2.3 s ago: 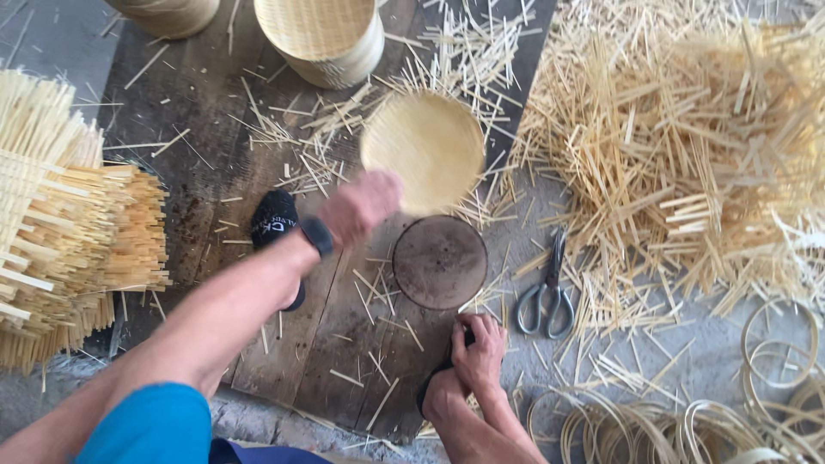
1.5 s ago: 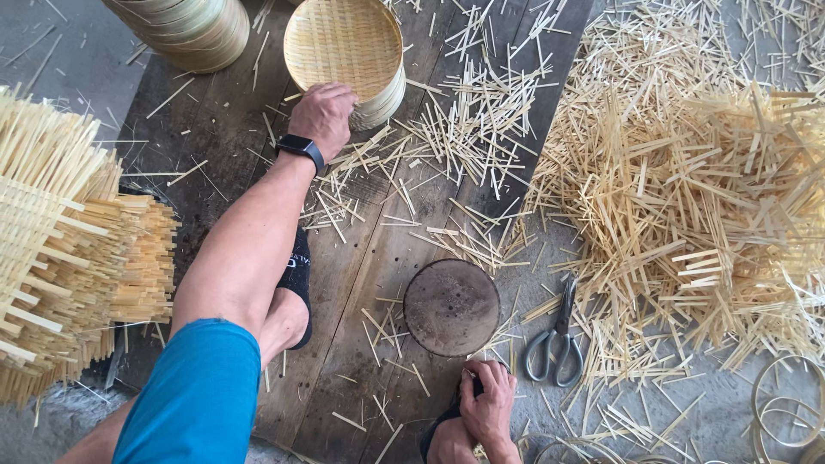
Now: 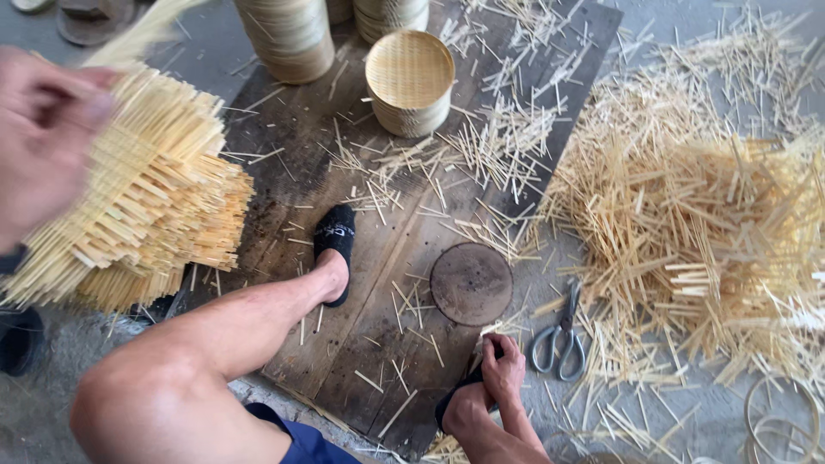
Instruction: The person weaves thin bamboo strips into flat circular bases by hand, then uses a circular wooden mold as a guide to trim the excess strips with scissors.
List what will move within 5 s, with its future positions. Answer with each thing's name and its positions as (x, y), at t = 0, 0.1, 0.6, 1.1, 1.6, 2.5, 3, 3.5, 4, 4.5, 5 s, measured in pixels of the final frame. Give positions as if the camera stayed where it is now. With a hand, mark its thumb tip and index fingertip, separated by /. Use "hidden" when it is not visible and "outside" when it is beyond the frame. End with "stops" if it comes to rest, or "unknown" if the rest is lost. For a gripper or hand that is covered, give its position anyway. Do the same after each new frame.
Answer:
square woven bamboo mat: (135, 39) (276, 63) (462, 289) (459, 284) (463, 283) (471, 274) (482, 278) (490, 286) (490, 305) stops
thin bamboo hoop: hidden hidden hidden hidden hidden hidden hidden outside (682, 383) (535, 437) (507, 416)
dark metal scissors: (562, 338) (562, 338) (562, 338) (563, 339) (586, 349) stops
left hand: (322, 109)/(340, 86) (344, 145)/(366, 123) (413, 366)/(446, 337) (442, 304)/(435, 267) (444, 307)/(435, 269) (450, 334)/(479, 303) (463, 317)/(482, 284) (452, 302)/(460, 276) (636, 377)/(648, 360) (540, 314)/(546, 339) (503, 267)/(484, 330)
right hand: (488, 341)/(488, 337) (493, 335)/(491, 333) (515, 344)/(516, 339) (540, 342)/(568, 348) (484, 323)/(510, 312) outside outside outside (605, 434)/(619, 432) (560, 375)/(578, 362) (507, 342)/(510, 329)

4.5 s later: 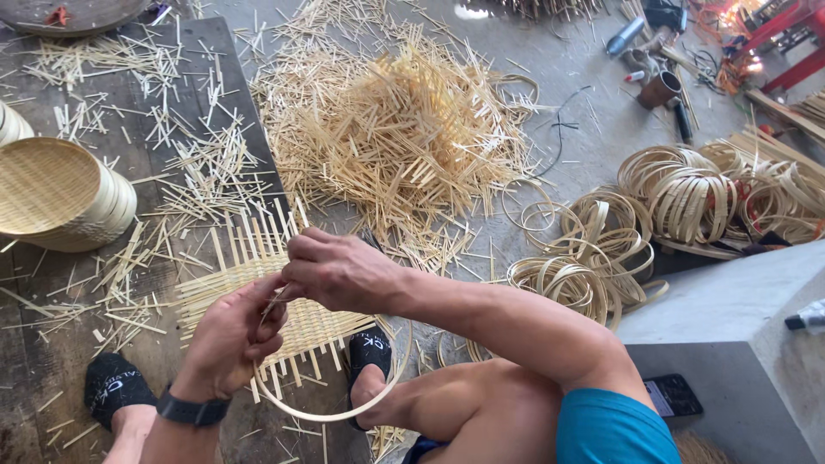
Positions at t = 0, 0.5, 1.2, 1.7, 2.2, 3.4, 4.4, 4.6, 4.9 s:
thin bamboo hoop: (329, 351) (305, 360) (233, 288) (248, 314) (255, 305) (275, 305) (280, 308) stops
left hand: (256, 276)/(283, 286) (189, 275)/(232, 329) (126, 288)/(157, 286) (184, 273)/(180, 299) (180, 279)/(182, 304) (231, 320)/(222, 317) (238, 323)/(229, 322) stops
right hand: (288, 300)/(290, 280) (246, 319)/(238, 309) (297, 221)/(276, 237) (282, 241)/(312, 263) (287, 238)/(308, 260) (316, 282)/(318, 272) stops

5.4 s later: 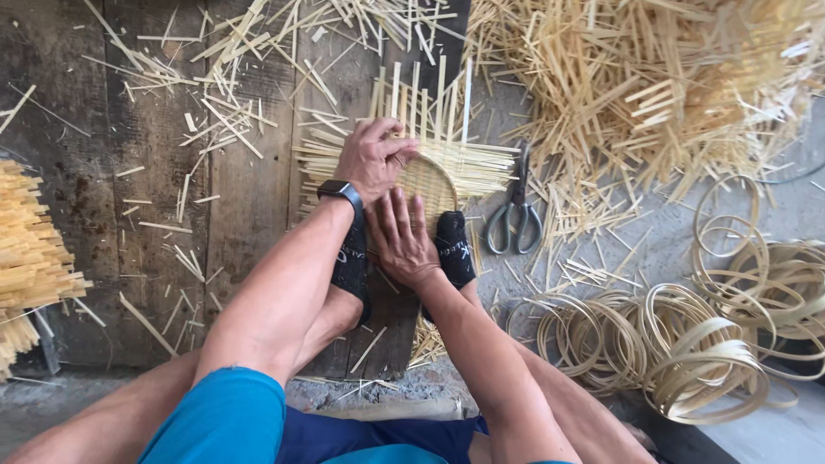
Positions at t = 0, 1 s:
square woven bamboo mat: (415, 168) (412, 192)
right hand: (368, 243)/(370, 204) (489, 131)/(473, 131)

